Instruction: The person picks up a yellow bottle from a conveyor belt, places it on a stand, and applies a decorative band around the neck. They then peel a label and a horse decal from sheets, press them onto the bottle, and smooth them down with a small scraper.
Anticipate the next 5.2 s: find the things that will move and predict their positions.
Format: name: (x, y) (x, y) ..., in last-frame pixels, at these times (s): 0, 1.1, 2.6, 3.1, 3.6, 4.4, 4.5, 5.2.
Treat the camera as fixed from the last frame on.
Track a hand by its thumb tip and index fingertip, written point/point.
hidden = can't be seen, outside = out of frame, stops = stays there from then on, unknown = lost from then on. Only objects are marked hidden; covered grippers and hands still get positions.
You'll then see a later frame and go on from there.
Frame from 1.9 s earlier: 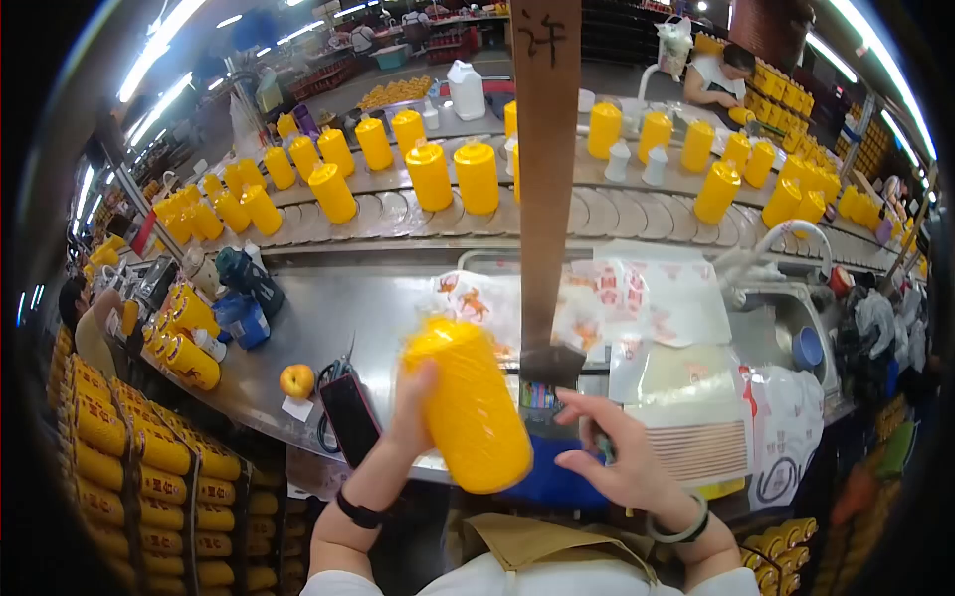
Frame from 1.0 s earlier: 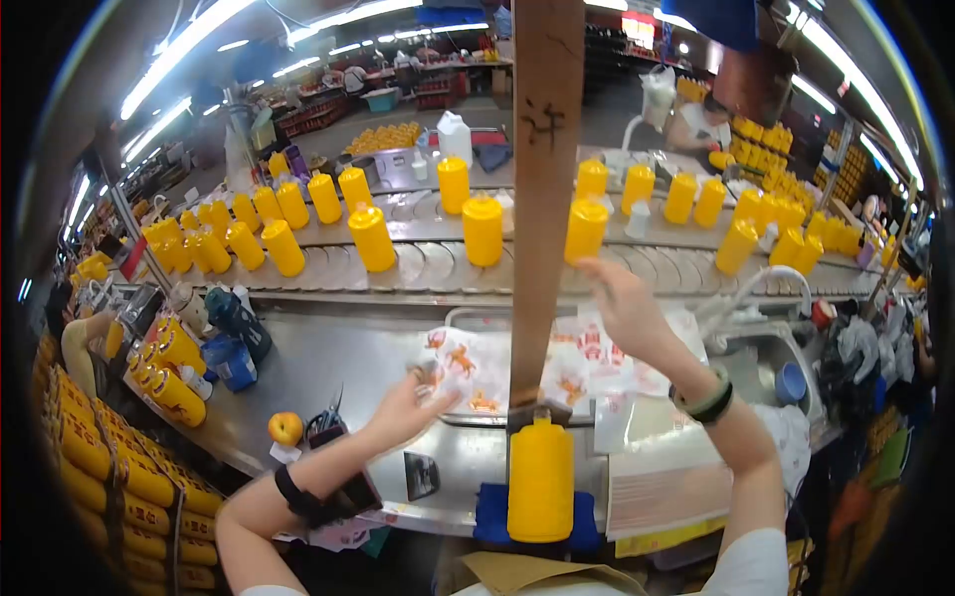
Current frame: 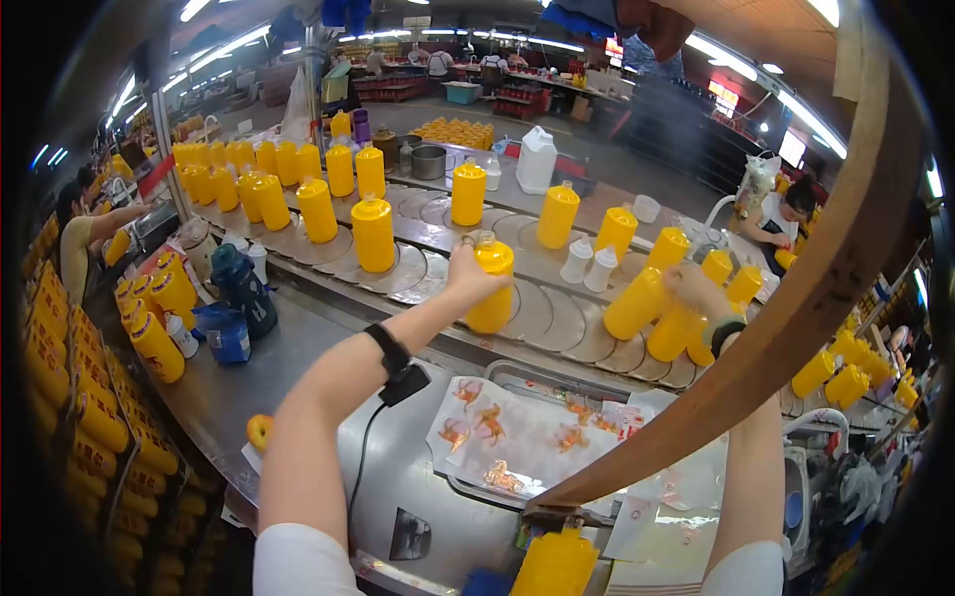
yellow bottle: (555, 568) (555, 568) (555, 568) (547, 578) (550, 581) (556, 584) (555, 583) outside
yellow bottle: (489, 288) (336, 382) (372, 464) stops
yellow bottle: (636, 304) (395, 418) (400, 404) stops
yellow bottle: (675, 329) (433, 384) (429, 353) stops
left hand: (510, 279)/(482, 241) (354, 383)/(326, 332) outside/(515, 550) outside/(545, 552) outside/(543, 551) outside/(542, 556) outside/(544, 557) outside
right hand: (664, 278)/(665, 279) (409, 393)/(403, 386) outside (664, 572)/(668, 566) (595, 558)/(626, 546) (601, 571)/(618, 564) (606, 576)/(620, 569) (605, 590)/(618, 581)

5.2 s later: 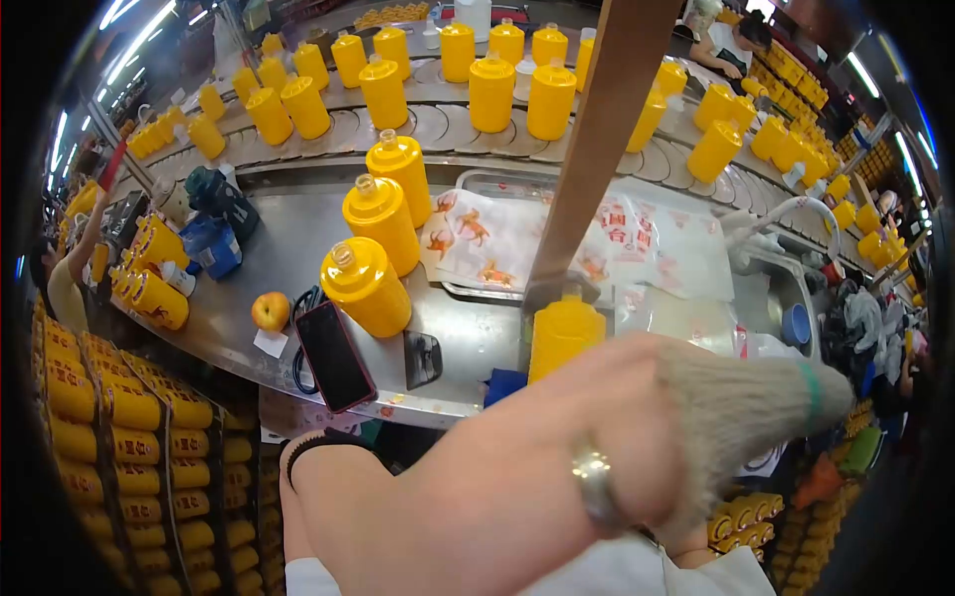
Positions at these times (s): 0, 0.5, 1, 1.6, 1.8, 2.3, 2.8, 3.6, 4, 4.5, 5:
yellow bottle: (566, 337) (566, 337) (566, 337) (574, 361) (574, 363) (571, 366) (564, 366) (569, 365) (569, 366) (569, 366) (552, 373)
left hand: (629, 356)/(612, 360) (657, 527)/(663, 437) (707, 424)/(717, 343) (577, 366)/(533, 302) (585, 367)/(536, 310) (589, 360)/(537, 306) (536, 371)/(538, 334) (580, 369)/(543, 311) (579, 370)/(538, 306) (577, 371)/(541, 305) (550, 372)/(525, 323)
right hand: (621, 373)/(633, 363) (618, 378)/(629, 368) (661, 353)/(667, 342) (746, 298)/(744, 306) (749, 298)/(745, 302) (737, 287)/(724, 263) (590, 408)/(557, 386) (631, 365)/(609, 328) (636, 280)/(623, 258) (603, 284)/(579, 260) (692, 321)/(688, 308)

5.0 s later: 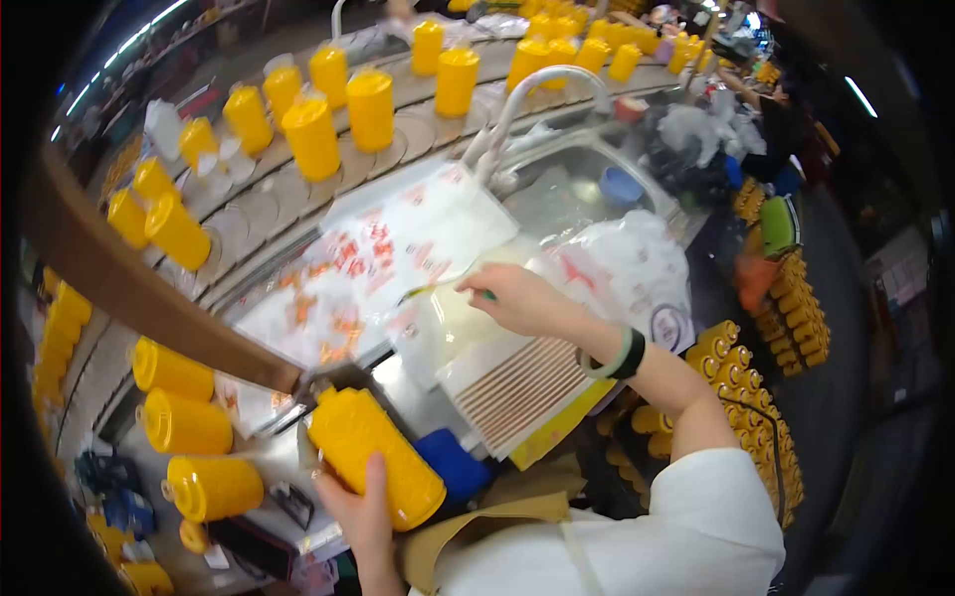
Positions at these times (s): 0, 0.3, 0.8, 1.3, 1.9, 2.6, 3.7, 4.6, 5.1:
white decal sheet with purple rings: (627, 276) (627, 276) (627, 276) (636, 282) (646, 286) (745, 228) (636, 279) (646, 265) (640, 260)
right hand: (472, 303)/(461, 292) (655, 271)/(655, 263) (654, 328)/(665, 308) (668, 320)/(676, 308) (708, 316)/(707, 310) (775, 160)/(762, 144) (582, 235)/(578, 224) (592, 249)/(591, 246) (578, 250)/(575, 250)

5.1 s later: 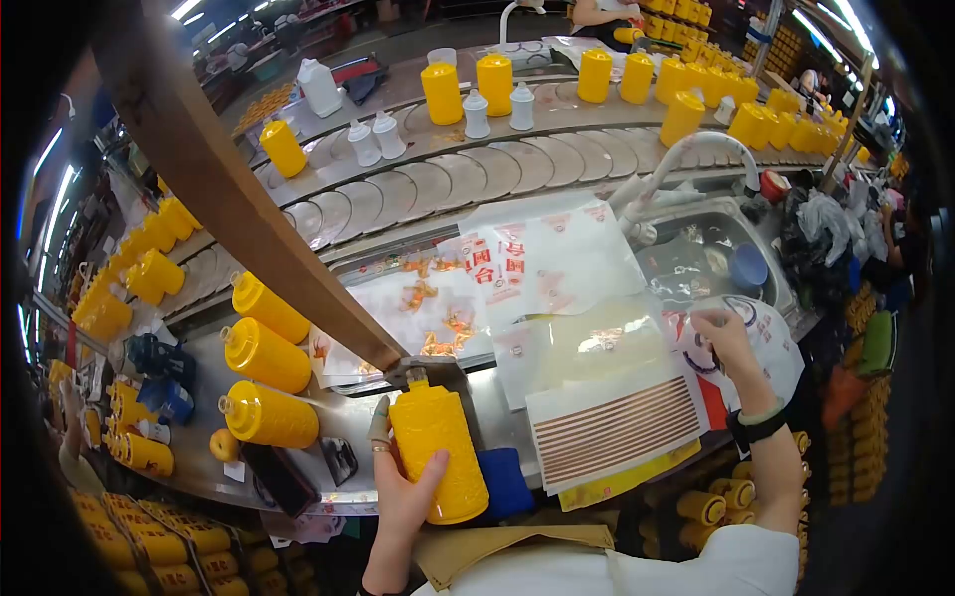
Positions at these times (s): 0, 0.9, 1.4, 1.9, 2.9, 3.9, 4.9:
purple decorative band: hidden hidden (448, 421) (442, 420) (524, 384) (422, 359) (409, 396)
left hand: (442, 452)/(389, 404) (442, 453)/(390, 404) (459, 436)/(429, 381) (442, 438)/(434, 417) (408, 451)/(362, 401) (451, 450)/(376, 394) (442, 438)/(365, 384)
right hand: (693, 323)/(691, 321) (672, 274)/(666, 263) (456, 412)/(455, 401) (459, 440)/(434, 392) (531, 385)/(530, 379) (454, 356)/(436, 353) (467, 378)/(419, 386)

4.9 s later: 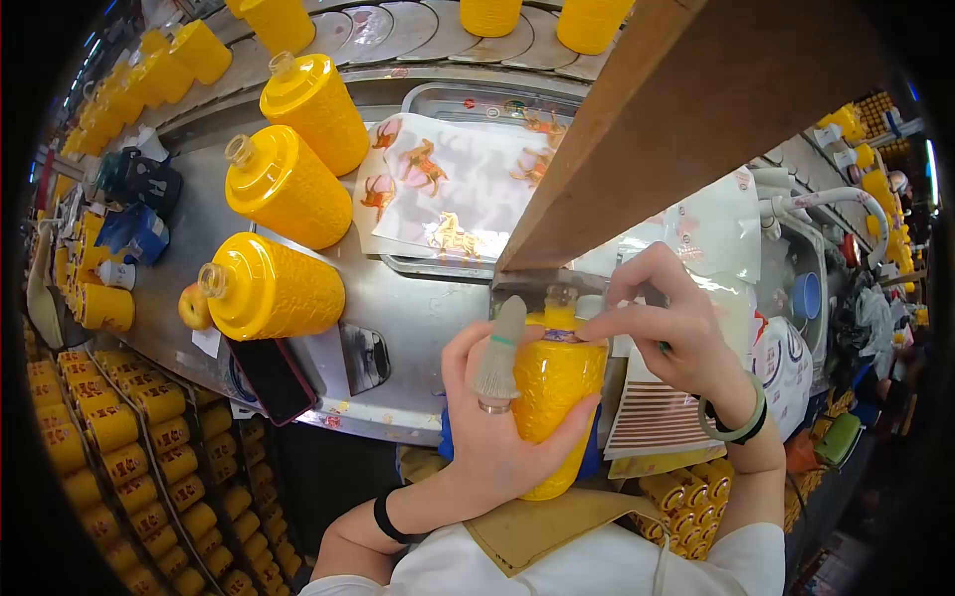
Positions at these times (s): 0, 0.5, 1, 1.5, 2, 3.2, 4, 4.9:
left hand: (578, 403)/(511, 307) (585, 402)/(538, 330) (581, 401)/(549, 334) (548, 401)/(524, 329) (561, 415)/(523, 326) (578, 407)/(557, 344) (568, 417)/(540, 339) (569, 418)/(528, 334)
right hand: (633, 330)/(589, 331) (627, 332)/(584, 334) (628, 334)/(583, 337) (658, 329)/(618, 323) (639, 349)/(601, 337) (626, 353)/(588, 337) (643, 350)/(609, 336) (634, 351)/(597, 338)

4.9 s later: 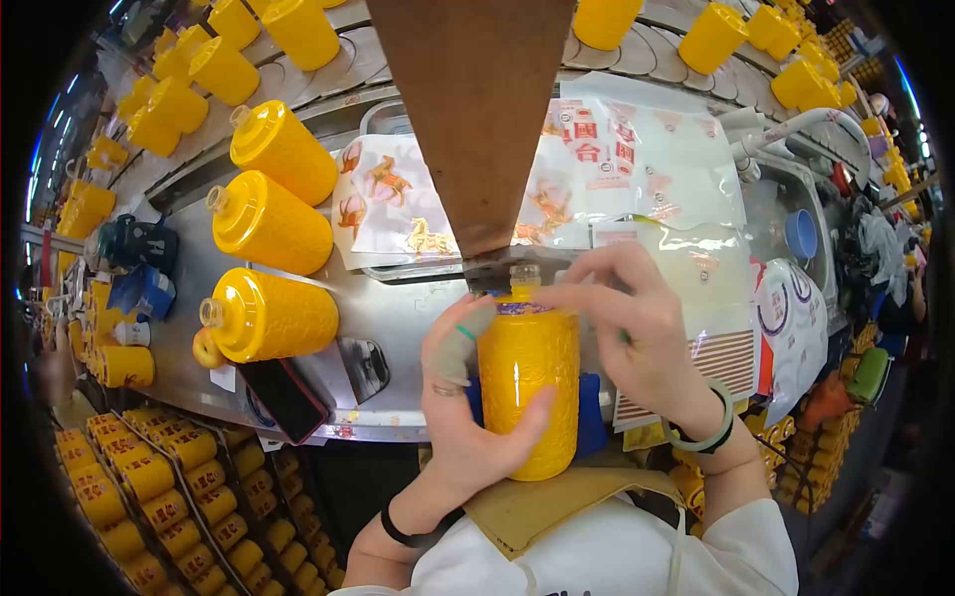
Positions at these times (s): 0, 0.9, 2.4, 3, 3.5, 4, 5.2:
purple decorative band: (525, 308) (530, 308) (531, 309) (527, 310) (535, 307) (550, 304) (548, 300)
left hand: (548, 390)/(487, 312) (545, 385)/(509, 315) (547, 385)/(518, 318) (543, 389)/(500, 312) (384, 316)/(476, 266) (428, 330)/(479, 283) (463, 329)/(508, 291)
right hand: (600, 313)/(551, 304) (598, 330)/(563, 308) (596, 333)/(558, 305) (594, 331)/(558, 305) (634, 346)/(631, 309) (566, 451)/(573, 381) (572, 454)/(565, 381)

